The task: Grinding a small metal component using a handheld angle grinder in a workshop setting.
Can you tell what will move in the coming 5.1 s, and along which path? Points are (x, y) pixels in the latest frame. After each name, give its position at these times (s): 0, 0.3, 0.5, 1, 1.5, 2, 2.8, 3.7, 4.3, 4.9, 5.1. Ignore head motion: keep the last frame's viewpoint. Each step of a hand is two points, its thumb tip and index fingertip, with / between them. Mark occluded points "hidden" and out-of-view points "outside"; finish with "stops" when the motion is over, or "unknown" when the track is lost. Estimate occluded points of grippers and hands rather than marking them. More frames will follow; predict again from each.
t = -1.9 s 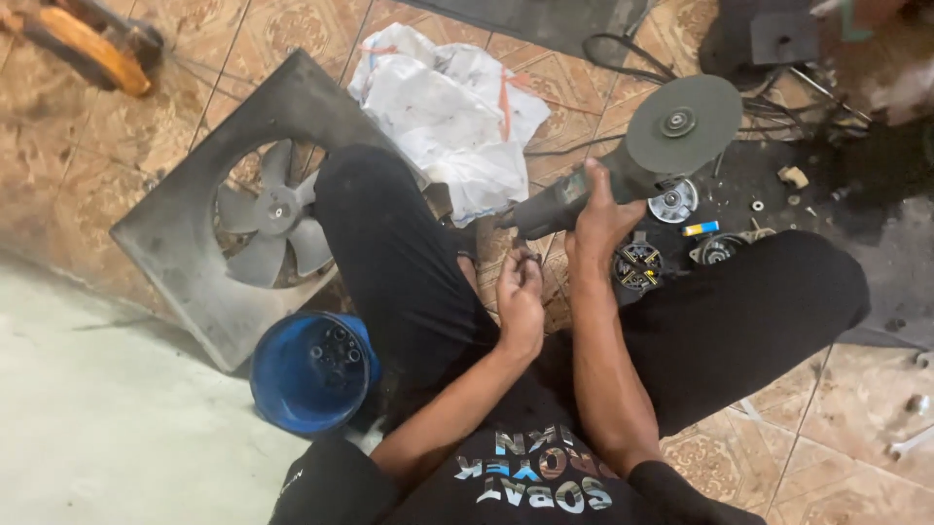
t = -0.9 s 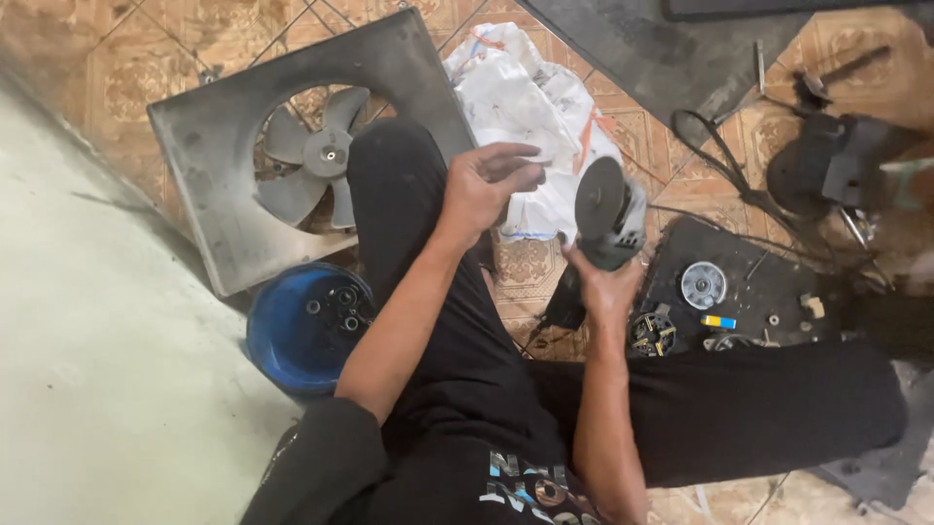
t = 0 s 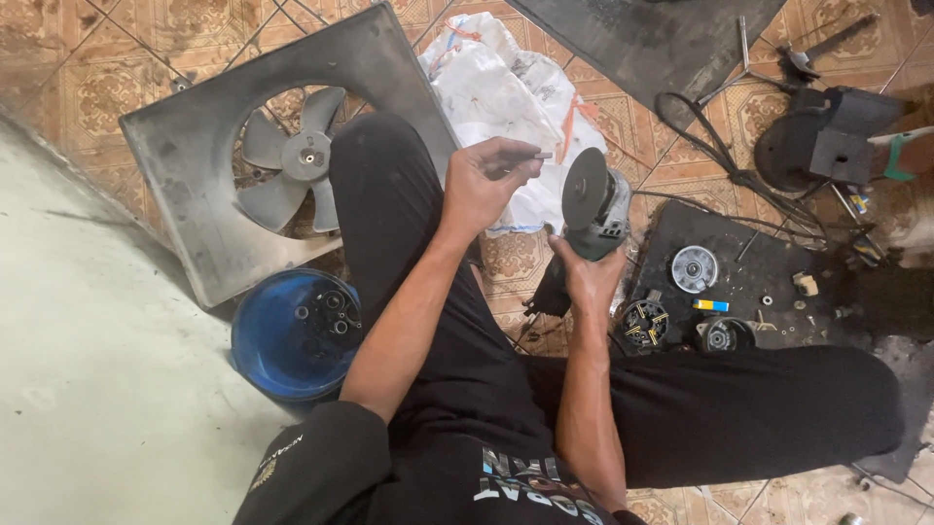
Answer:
left hand: (543, 167)/(535, 148) (538, 162)/(532, 145) (530, 151)/(528, 141) (532, 160)/(532, 152) (535, 160)/(531, 151) (543, 163)/(539, 149) (540, 170)/(530, 161) stops

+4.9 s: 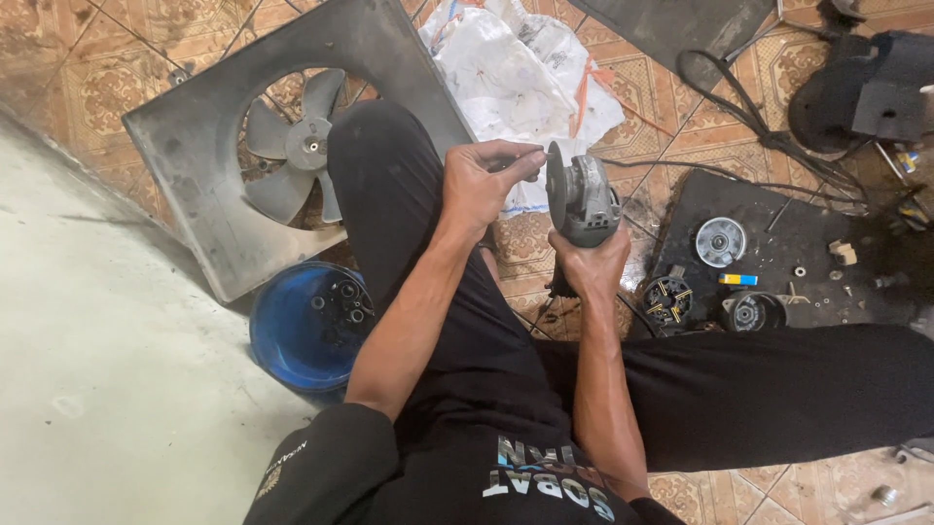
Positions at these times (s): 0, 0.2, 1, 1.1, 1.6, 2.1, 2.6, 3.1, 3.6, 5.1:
right hand: (551, 236)/(579, 214) (550, 236)/(579, 215) (548, 237)/(579, 216) (547, 236)/(578, 216) (547, 237)/(578, 215) (547, 239)/(577, 217) (548, 237)/(578, 214) (549, 235)/(579, 214) (555, 237)/(580, 214) (567, 233)/(600, 209)

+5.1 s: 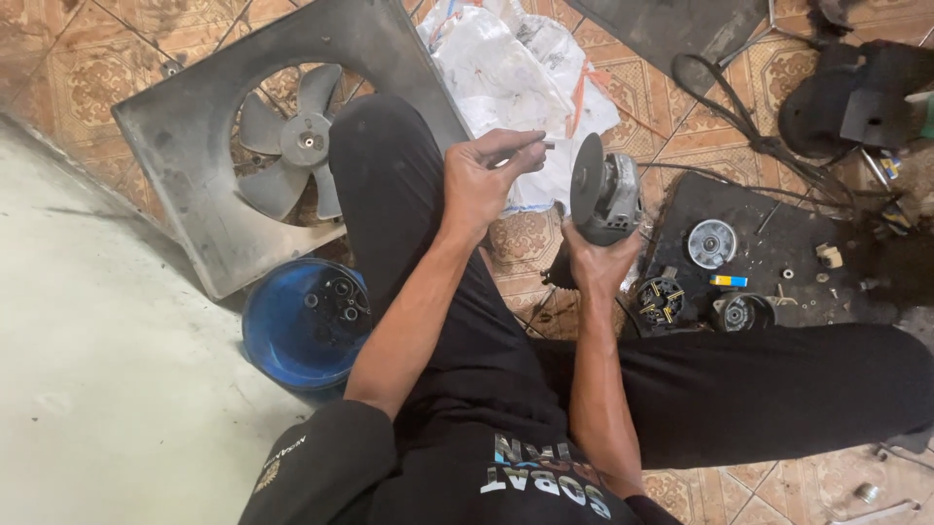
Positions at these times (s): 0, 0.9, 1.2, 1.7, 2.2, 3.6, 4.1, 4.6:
small metal component with copper wire: (547, 146) (552, 140) (556, 145) (554, 147) (553, 148) (554, 145) (504, 140) (399, 141)
left hand: (545, 149)/(539, 133) (548, 144)/(539, 131) (552, 149)/(544, 136) (553, 151)/(544, 139) (552, 152)/(545, 141) (553, 149)/(545, 134) (513, 154)/(509, 126) (411, 148)/(416, 150)
right hand: (566, 231)/(600, 208) (563, 231)/(586, 206) (555, 232)/(578, 206) (553, 234)/(582, 206) (548, 229)/(582, 205) (559, 226)/(586, 205) (560, 229)/(598, 203) (571, 230)/(619, 202)

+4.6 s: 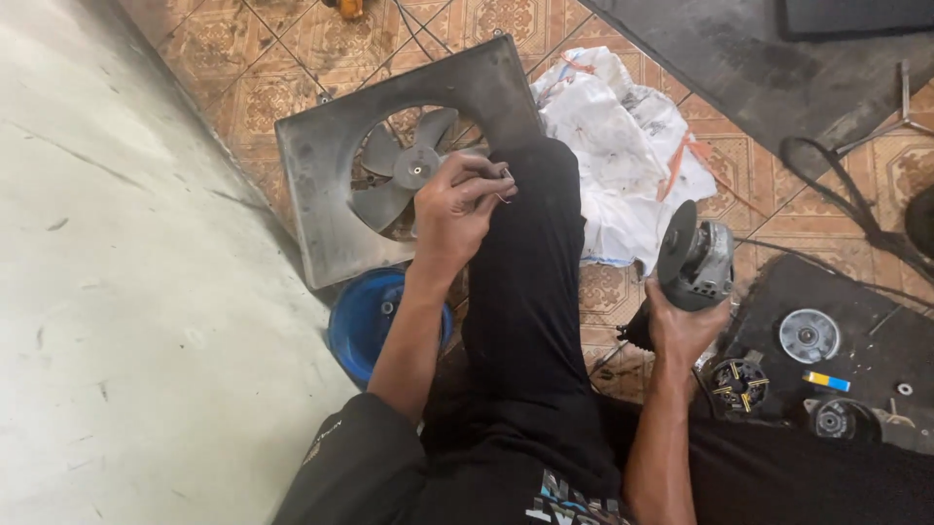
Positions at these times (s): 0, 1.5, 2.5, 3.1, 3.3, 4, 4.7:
small metal component with copper wire: (505, 175) (498, 169) (499, 166) (497, 167) (497, 167) (625, 207) (666, 221)
left hand: (513, 183)/(518, 184) (502, 178)/(499, 168) (503, 174)/(499, 165) (500, 176)/(498, 166) (503, 177)/(497, 167) (629, 221)/(627, 202) (674, 231)/(669, 215)

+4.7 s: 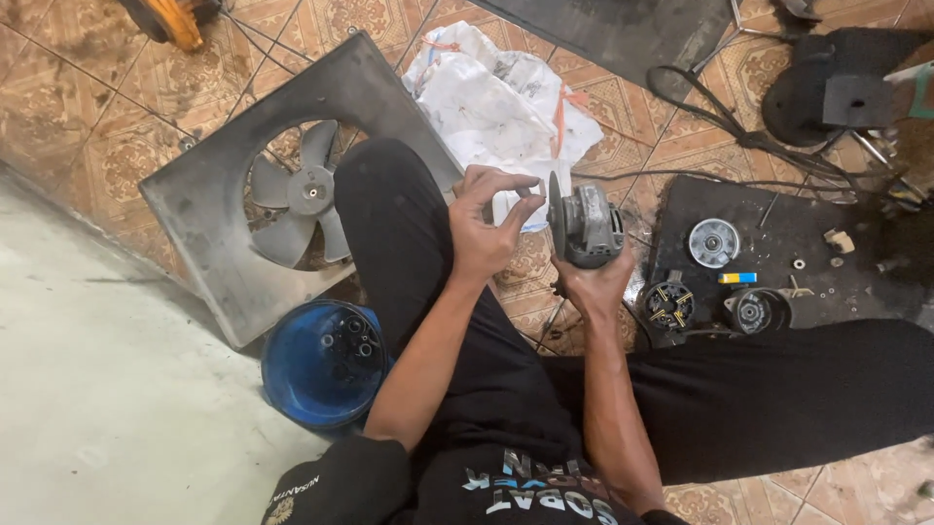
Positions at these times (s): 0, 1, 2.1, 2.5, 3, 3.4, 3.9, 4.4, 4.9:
right hand: (553, 255)/(585, 222) (550, 254)/(580, 224) (542, 252)/(579, 226) (542, 253)/(578, 228) (542, 254)/(577, 227) (537, 251)/(574, 224) (543, 252)/(579, 224) (537, 245)/(575, 216) (551, 247)/(583, 222)

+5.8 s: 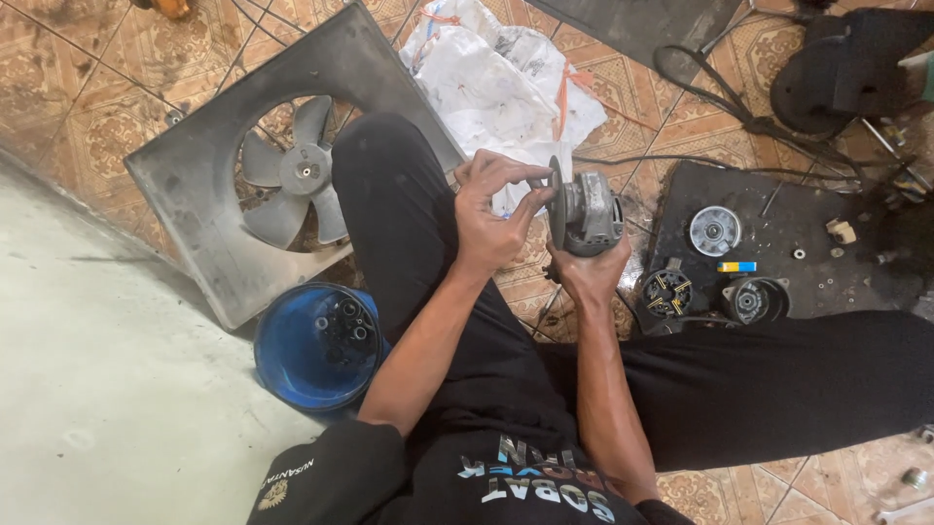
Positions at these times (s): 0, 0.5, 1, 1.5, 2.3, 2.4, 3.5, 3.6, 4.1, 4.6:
dark handheld angle grinder: (587, 229) (584, 219) (593, 221) (587, 229) (576, 217) (578, 215) (601, 210) stops
small metal component with copper wire: (549, 181) (550, 182) (546, 185) (549, 185) (551, 184) (550, 183) (377, 205) (381, 220) (447, 246) (467, 236)
left hand: (558, 186)/(552, 170) (556, 187)/(547, 174) (557, 190)/(550, 174) (559, 189)/(552, 175) (560, 189)/(552, 175) (560, 190)/(551, 174) (371, 206)/(361, 191) (375, 226)/(368, 198) (450, 267)/(443, 229) (472, 261)/(453, 216)
right hand: (542, 241)/(580, 212) (542, 236)/(582, 209) (554, 233)/(593, 209) (546, 238)/(584, 211) (534, 224)/(573, 197) (541, 221)/(574, 197) (562, 219)/(610, 193) (557, 217)/(606, 185) (561, 218)/(598, 198) (555, 212)/(596, 192)

